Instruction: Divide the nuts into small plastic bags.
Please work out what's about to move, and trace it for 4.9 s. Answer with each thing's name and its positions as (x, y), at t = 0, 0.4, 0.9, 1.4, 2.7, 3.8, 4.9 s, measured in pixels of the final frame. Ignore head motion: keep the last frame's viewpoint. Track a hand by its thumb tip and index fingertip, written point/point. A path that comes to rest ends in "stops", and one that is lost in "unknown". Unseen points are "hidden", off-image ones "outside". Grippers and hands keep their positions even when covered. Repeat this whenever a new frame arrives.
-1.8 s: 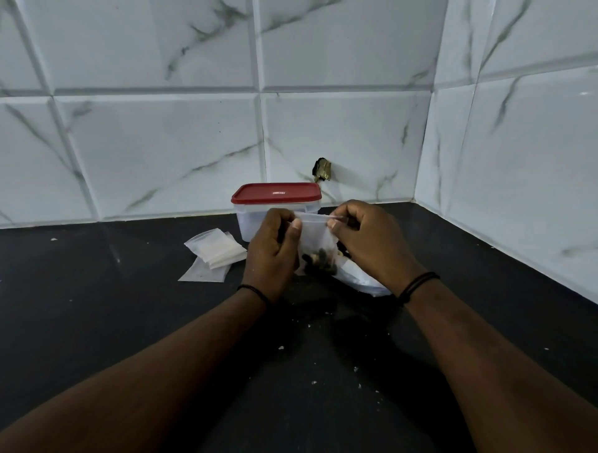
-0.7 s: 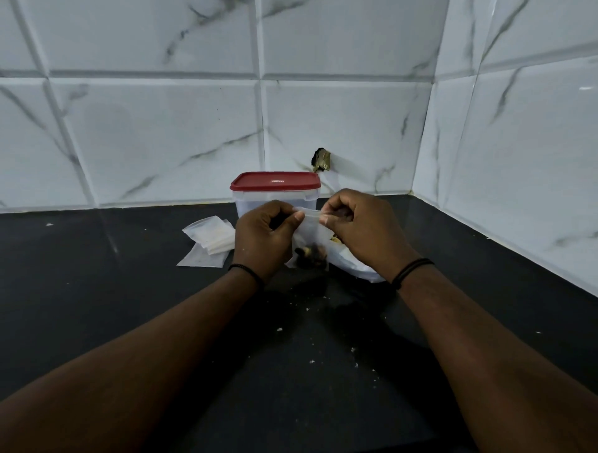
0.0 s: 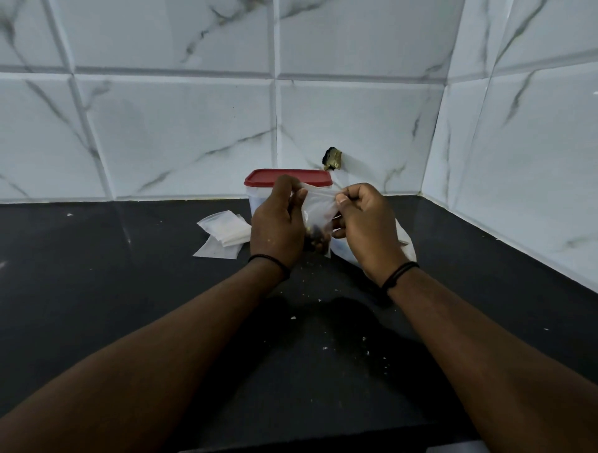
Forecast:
small clear zip bag: (318, 220) (311, 220) (256, 213) (55, 283) (118, 282) stops
small clear zip bag: hidden hidden hidden hidden (224, 233) (236, 220) (264, 223)
left hand: (299, 192)/(300, 196) (286, 188)/(287, 196) (250, 185)/(250, 200) (142, 246)/(123, 254) (189, 214)/(191, 224) (220, 205)/(222, 214) (252, 218)/(248, 228)
right hand: (342, 195)/(337, 199) (328, 201)/(330, 207) (298, 185)/(297, 198) (177, 247)/(183, 262) (227, 239)/(233, 239) (251, 222)/(246, 210) (278, 217)/(277, 221)

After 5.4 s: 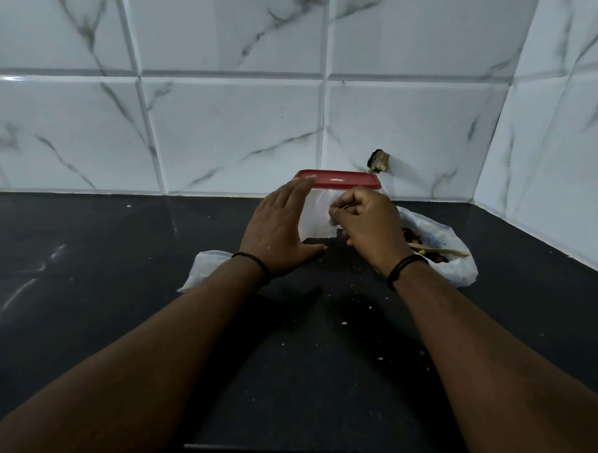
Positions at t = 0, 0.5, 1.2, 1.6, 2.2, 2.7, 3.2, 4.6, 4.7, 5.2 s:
small clear zip bag: (319, 214) (310, 216) (308, 219) (327, 232) (350, 243) (384, 253) (383, 254) (363, 234) stops
small wooden spoon: (435, 249) (435, 249) (435, 249) (435, 249) (440, 249) (434, 220) (439, 228) (419, 205) (412, 212) (414, 206)
left hand: (327, 245)/(312, 180) (320, 235)/(306, 191) (328, 229)/(313, 203) (342, 249)/(331, 216) (366, 258)/(354, 230) (401, 266)/(392, 234) (400, 266)/(390, 235) (385, 242)/(368, 225) (386, 241)/(368, 224) (386, 239)/(369, 220)
right hand: (333, 208)/(333, 207) (309, 213)/(314, 217) (317, 205)/(306, 215) (404, 205)/(417, 216) (443, 248)/(455, 245) (418, 211)/(426, 221) (440, 213)/(443, 223) (436, 195)/(437, 200) (421, 198)/(423, 204) (418, 190)/(423, 199)

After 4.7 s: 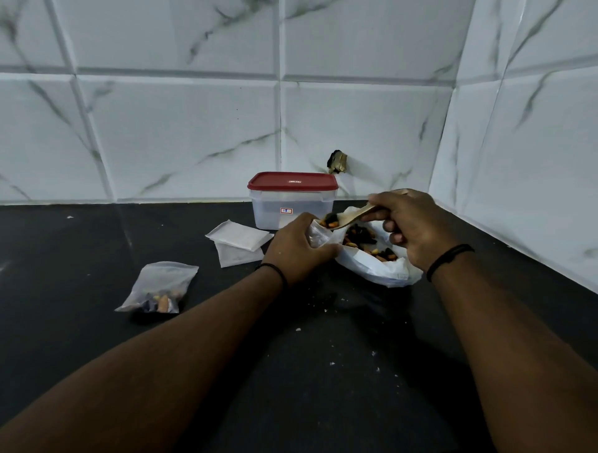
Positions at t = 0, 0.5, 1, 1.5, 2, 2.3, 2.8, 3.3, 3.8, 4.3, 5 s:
small clear zip bag: (320, 235) (319, 233) (332, 244) (325, 238) (319, 234) (319, 231) (327, 240) (323, 235) stops
small wooden spoon: (358, 213) (358, 208) (389, 231) (389, 229) (342, 211) (355, 195) (377, 236) (388, 211) (340, 214) (385, 235) (376, 211)
left hand: (341, 242)/(324, 225) (341, 240)/(324, 222) (351, 256)/(341, 231) (346, 249)/(334, 224) (343, 241)/(326, 222) (342, 241)/(325, 223) (348, 251)/(335, 226) (344, 244)/(328, 223) stops
right hand: (372, 198)/(374, 204) (369, 190)/(373, 199) (392, 218)/(393, 228) (404, 213)/(401, 220) (341, 202)/(345, 205) (362, 183)/(364, 186) (384, 226)/(384, 233) (405, 202)/(402, 207) (336, 210)/(337, 208) (394, 223)/(394, 233) (391, 198)/(392, 204)

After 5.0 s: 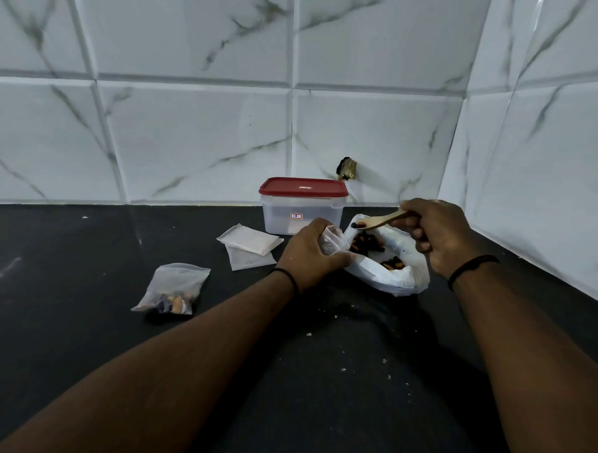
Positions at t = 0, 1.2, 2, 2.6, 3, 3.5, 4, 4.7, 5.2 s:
small wooden spoon: (388, 219) (387, 240) (356, 215) (378, 239) (392, 236) (353, 217) (385, 239) (389, 235) (353, 216)
right hand: (402, 206)/(402, 212) (397, 230)/(394, 232) (357, 211)/(359, 207) (379, 230)/(383, 237) (409, 224)/(407, 229) (352, 211)/(353, 209) (388, 226)/(390, 233) (405, 223)/(407, 227) (355, 209)/(357, 206)

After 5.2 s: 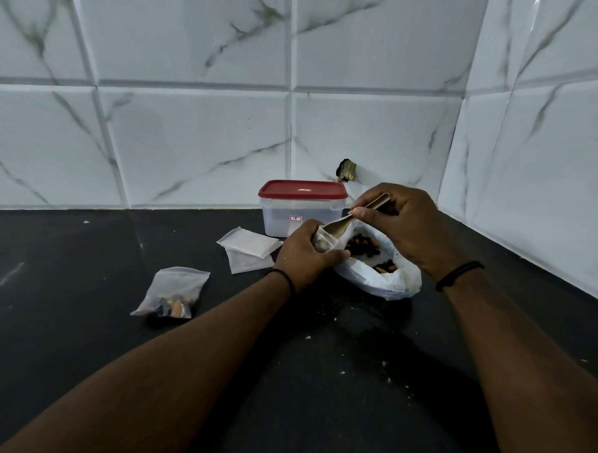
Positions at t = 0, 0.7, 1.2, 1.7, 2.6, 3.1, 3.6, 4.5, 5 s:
small wooden spoon: (351, 218) (381, 249) (379, 219) (383, 205) (392, 231) (355, 214) (386, 247) (353, 218) (380, 234)
right hand: (354, 211)/(355, 207) (389, 237)/(390, 243) (393, 205)/(396, 210) (393, 183)/(396, 190) (412, 218)/(410, 224) (357, 200)/(357, 201) (392, 232)/(394, 248) (357, 202)/(358, 206) (384, 217)/(386, 224)

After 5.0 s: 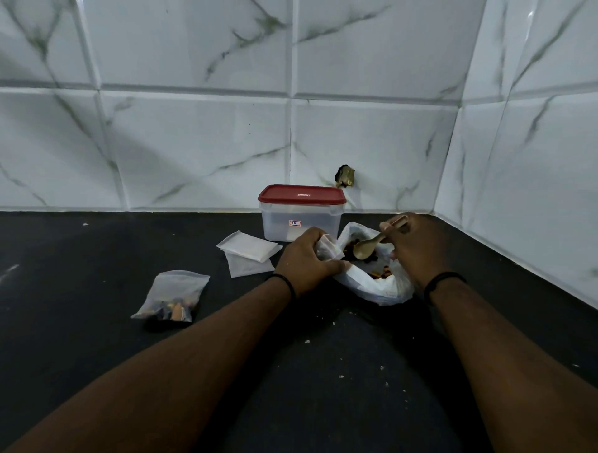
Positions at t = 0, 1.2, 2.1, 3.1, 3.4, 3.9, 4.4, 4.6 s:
small clear zip bag: (327, 248) (327, 247) (312, 245) (320, 249) (327, 247) (323, 251) (321, 254) (324, 250)
small wooden spoon: (377, 239) (361, 226) (389, 256) (396, 258) stops
left hand: (350, 259)/(332, 240) (349, 258)/(332, 240) (318, 217)/(321, 218) (321, 213)/(332, 191) (315, 216)/(312, 238) (325, 222)/(323, 232) (318, 226)/(315, 237) (315, 217)/(313, 233)
right hand: (381, 222)/(384, 230) (376, 206)/(376, 214) (394, 240)/(399, 251) (332, 229)/(337, 234) (333, 227)/(345, 231) (336, 227)/(341, 232) (333, 231)/(338, 235) (337, 224)/(344, 233)

